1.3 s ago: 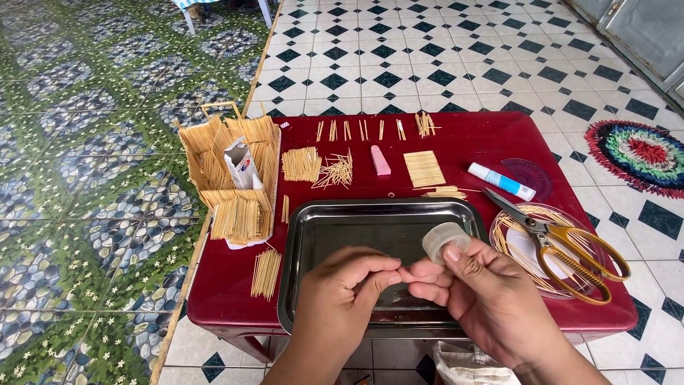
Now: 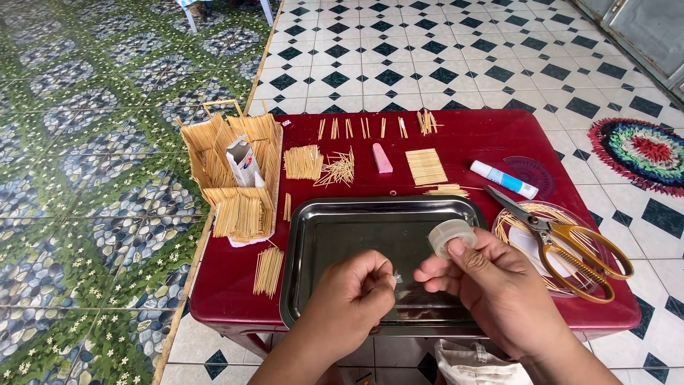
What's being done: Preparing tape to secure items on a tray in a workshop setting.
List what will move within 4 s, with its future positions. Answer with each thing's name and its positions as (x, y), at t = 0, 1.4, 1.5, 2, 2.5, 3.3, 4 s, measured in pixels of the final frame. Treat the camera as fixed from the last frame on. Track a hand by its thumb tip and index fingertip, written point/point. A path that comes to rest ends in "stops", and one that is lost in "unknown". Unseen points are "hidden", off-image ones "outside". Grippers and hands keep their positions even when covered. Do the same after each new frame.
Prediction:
roll of clear tape: (452, 237) (513, 202) (511, 203) (444, 241) (425, 259) (423, 260) (482, 264)
left hand: (390, 284)/(387, 294) (439, 361)/(415, 360) (436, 350)/(416, 352) (387, 263)/(395, 258) (395, 263)/(401, 271) (401, 267)/(401, 274) (397, 274)/(394, 285)
right hand: (454, 245)/(438, 248) (512, 206)/(505, 214) (510, 205)/(501, 216) (446, 248)/(429, 246) (429, 272)/(418, 257) (427, 272)/(415, 259) (495, 278)/(482, 257)

